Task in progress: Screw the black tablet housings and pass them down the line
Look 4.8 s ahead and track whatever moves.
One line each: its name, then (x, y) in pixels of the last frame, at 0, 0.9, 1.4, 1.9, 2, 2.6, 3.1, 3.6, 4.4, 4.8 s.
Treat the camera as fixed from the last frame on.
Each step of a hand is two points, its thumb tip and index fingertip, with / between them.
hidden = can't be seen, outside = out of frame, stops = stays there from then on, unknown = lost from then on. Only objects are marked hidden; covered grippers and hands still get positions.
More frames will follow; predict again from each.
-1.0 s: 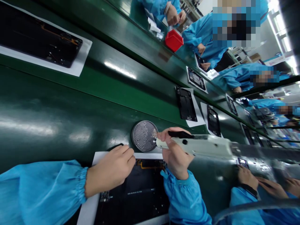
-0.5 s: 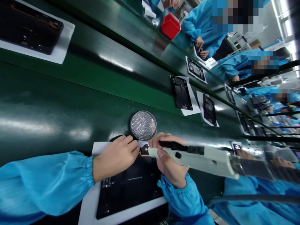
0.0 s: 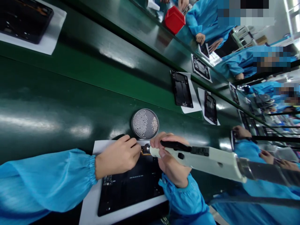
white electric screwdriver: (202, 160) (204, 157) (200, 154) (194, 156) (193, 155) (191, 158) (212, 145) (194, 133) (205, 142) (195, 154)
left hand: (139, 153)/(134, 154) (138, 151)/(136, 150) (137, 154)/(134, 153) (138, 160)/(138, 149) (138, 161)/(137, 150) (139, 162)/(136, 154) (140, 163)/(141, 149) (140, 166)/(141, 148) stops
right hand: (159, 150)/(165, 141) (162, 147)/(166, 139) (162, 146)/(167, 138) (156, 146)/(159, 138) (157, 147)/(160, 138) (156, 148)/(159, 143) (170, 135)/(178, 129) (161, 126)/(167, 121) (167, 134)/(173, 125) (157, 147)/(160, 139)

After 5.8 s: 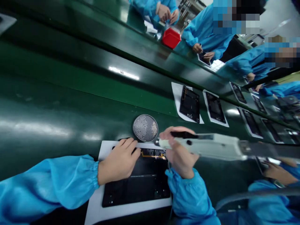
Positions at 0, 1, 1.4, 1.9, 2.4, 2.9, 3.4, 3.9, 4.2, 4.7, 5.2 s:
white electric screwdriver: (206, 145) (247, 134) (258, 137) (260, 136) (261, 136) (257, 134) (247, 126) (274, 135) outside (218, 132) (183, 125)
black tablet housing on white sheet: (137, 177) (115, 76) (86, 64) stops
black tablet housing on white sheet: (190, 104) (190, 104) (191, 100) (186, 101) (181, 99) (175, 97) (171, 91) (178, 101) (188, 196) (139, 184) (132, 178)
left hand: (135, 156)/(138, 149) (153, 80)/(153, 74) (169, 107)/(169, 102) (166, 111)/(166, 105) unknown
right hand: (177, 136)/(182, 130) (228, 123)/(229, 125) (238, 126)/(234, 127) (243, 128)/(239, 124) (245, 129)/(241, 127) (241, 128)/(237, 128) (230, 125)/(226, 121) (262, 132)/(250, 130) (284, 142)/(279, 136) (180, 124)/(185, 119) (158, 123)/(163, 118)

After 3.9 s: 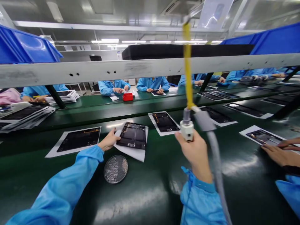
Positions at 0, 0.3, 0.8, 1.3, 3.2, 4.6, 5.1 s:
white electric screwdriver: (187, 129) (201, 132) (132, 148) (125, 153) (128, 178) (120, 160) (122, 159)
black tablet housing on white sheet: (132, 136) (133, 218) outside outside outside stops
left hand: (123, 132)/(121, 128) (114, 192)/(126, 178) (100, 211)/(108, 214) (109, 198)/(111, 205) (117, 206)/(118, 207) (117, 209)/(121, 203) (117, 207)/(121, 204)
right hand: (176, 132)/(180, 132) (184, 133)/(189, 129) (120, 153)/(123, 148) (116, 159)/(119, 154) (116, 184)/(117, 177) (114, 166)/(114, 160) (115, 165)/(115, 159)

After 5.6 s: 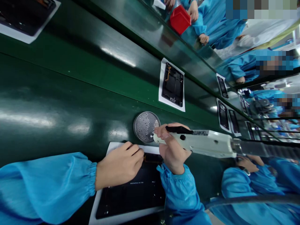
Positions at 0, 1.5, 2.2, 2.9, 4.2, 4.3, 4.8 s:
white electric screwdriver: (199, 142) (199, 176) (236, 162) (262, 152) outside outside (208, 135)
black tablet housing on white sheet: (133, 184) (131, 188) (169, 215) (116, 28) stops
black tablet housing on white sheet: (173, 84) (173, 84) (173, 84) (154, 73) (154, 182) (149, 188) (138, 182)
left hand: (140, 162)/(142, 156) (139, 160)/(138, 156) (123, 136)/(127, 136) (135, 85)/(133, 83) (116, 146)/(131, 144) (109, 147)/(126, 143) (128, 149)/(130, 153)
right hand: (165, 132)/(171, 128) (155, 160)/(160, 157) unknown

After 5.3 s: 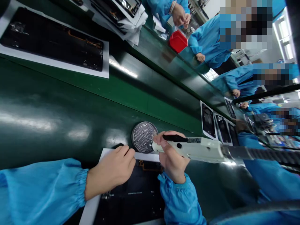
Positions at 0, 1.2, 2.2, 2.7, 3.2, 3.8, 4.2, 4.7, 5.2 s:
white electric screwdriver: (193, 149) (206, 183) (192, 182) (213, 187) (192, 151) (192, 151) (194, 153) (218, 181) (192, 180)
black tablet housing on white sheet: (131, 194) (134, 201) (130, 198) (130, 199) (130, 198) (129, 197) stops
left hand: (127, 161)/(128, 164) (136, 160)/(137, 159) (136, 171)/(132, 169) (137, 171)/(135, 167) (137, 172)/(139, 165) (137, 173)/(137, 166) (137, 173)/(139, 165) (136, 172)/(138, 165) (137, 173)/(135, 167)
right hand: (162, 140)/(167, 135) (167, 164)/(170, 158) (158, 167)/(160, 161) (168, 164)/(175, 158) (162, 141)/(167, 136) (162, 142)/(166, 137) (162, 142)/(167, 138) (173, 159)/(179, 153) (156, 165)/(160, 159)

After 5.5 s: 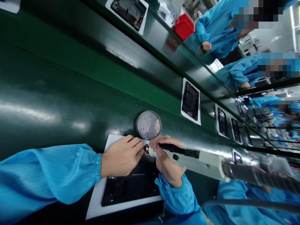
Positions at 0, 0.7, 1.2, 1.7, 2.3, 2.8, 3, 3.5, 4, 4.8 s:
white electric screwdriver: (191, 161) (261, 161) (248, 141) (227, 128) (234, 128) (256, 140) (280, 163) (294, 165) (210, 130) (196, 124)
black tablet housing on white sheet: (134, 175) (131, 166) (117, 145) (112, 60) (101, 52) stops
black tablet housing on white sheet: (191, 101) (191, 101) (191, 101) (191, 101) (193, 95) (194, 93) (201, 115) (165, 191) (142, 176) (139, 172)
left hand: (140, 157)/(138, 153) (134, 142)/(135, 140) (134, 128)/(133, 129) (160, 87)/(160, 81) (167, 103)/(166, 99) (177, 90)/(173, 89) (173, 109)/(170, 103) (123, 145)/(126, 147) (132, 144)/(133, 145) (132, 148)/(133, 150)
right hand: (158, 149)/(162, 144) (210, 141)/(220, 136) (227, 128)/(231, 128) (219, 125)/(218, 120) (227, 128)/(228, 121) (248, 140)/(247, 133) (268, 153)/(268, 150) (259, 145)/(271, 144) (181, 121)/(188, 114) (167, 118)/(173, 114)

